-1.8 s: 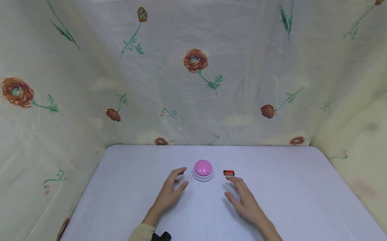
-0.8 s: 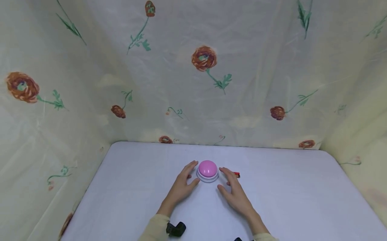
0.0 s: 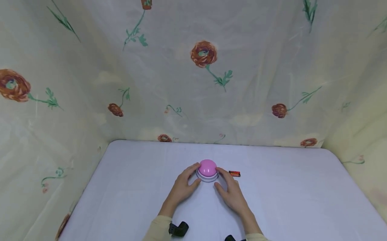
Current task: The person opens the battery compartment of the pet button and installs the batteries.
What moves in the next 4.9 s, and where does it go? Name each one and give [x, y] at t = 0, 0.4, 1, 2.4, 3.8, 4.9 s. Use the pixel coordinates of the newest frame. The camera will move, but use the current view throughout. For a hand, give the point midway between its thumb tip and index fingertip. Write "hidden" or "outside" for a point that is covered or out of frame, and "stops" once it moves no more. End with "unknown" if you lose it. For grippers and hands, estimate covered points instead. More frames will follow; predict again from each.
pink and white pet button: [207, 170] [207, 171] [205, 169] [206, 173] [207, 173] [208, 180]

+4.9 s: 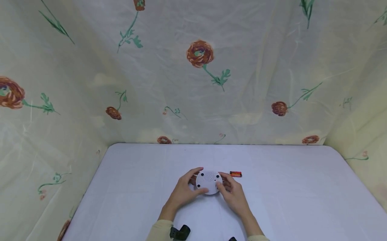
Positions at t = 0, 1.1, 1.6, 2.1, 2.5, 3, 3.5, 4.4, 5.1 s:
right hand: [222, 174] [221, 175] [221, 174] [221, 173] [218, 176] [215, 180] stops

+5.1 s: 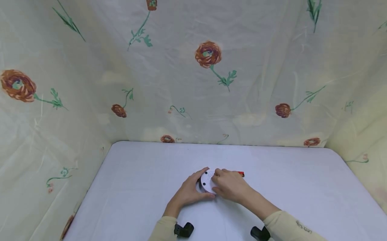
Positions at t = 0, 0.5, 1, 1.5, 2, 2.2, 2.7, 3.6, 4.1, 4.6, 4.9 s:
white battery cover: [212, 185] [211, 185] [211, 185] [211, 185] [212, 184] [211, 184] [211, 184] [213, 183] [216, 185] [219, 186] [221, 187]
right hand: [220, 181] [220, 183] [218, 185] [218, 185] [219, 182] [219, 181] [220, 182] [223, 183] [226, 184] [229, 186] [231, 187]

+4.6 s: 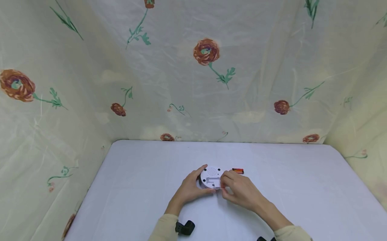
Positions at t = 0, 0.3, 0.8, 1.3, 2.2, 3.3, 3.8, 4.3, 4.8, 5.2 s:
white battery cover: [218, 183] [221, 184] [223, 187] [224, 192] [225, 199] stops
right hand: [229, 183] [231, 184] [233, 187] [234, 192] [235, 197] [232, 195] [243, 173] [246, 168] stops

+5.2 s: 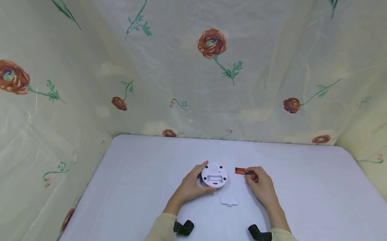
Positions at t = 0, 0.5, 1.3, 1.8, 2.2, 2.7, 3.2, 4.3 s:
orange and black battery: [241, 173] [241, 173] [241, 172] [242, 170] [242, 170] [237, 170] [234, 171] [228, 175]
right hand: [249, 170] [248, 170] [248, 170] [249, 167] [249, 167] [245, 167] [243, 168] [236, 170]

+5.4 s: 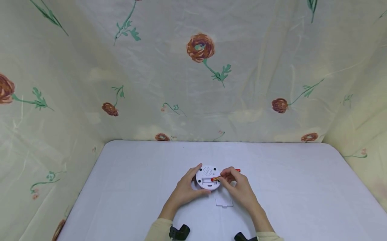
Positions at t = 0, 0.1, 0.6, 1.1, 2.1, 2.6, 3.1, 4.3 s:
orange and black battery: [217, 179] [217, 179] [216, 178] [214, 179] [210, 179] stops

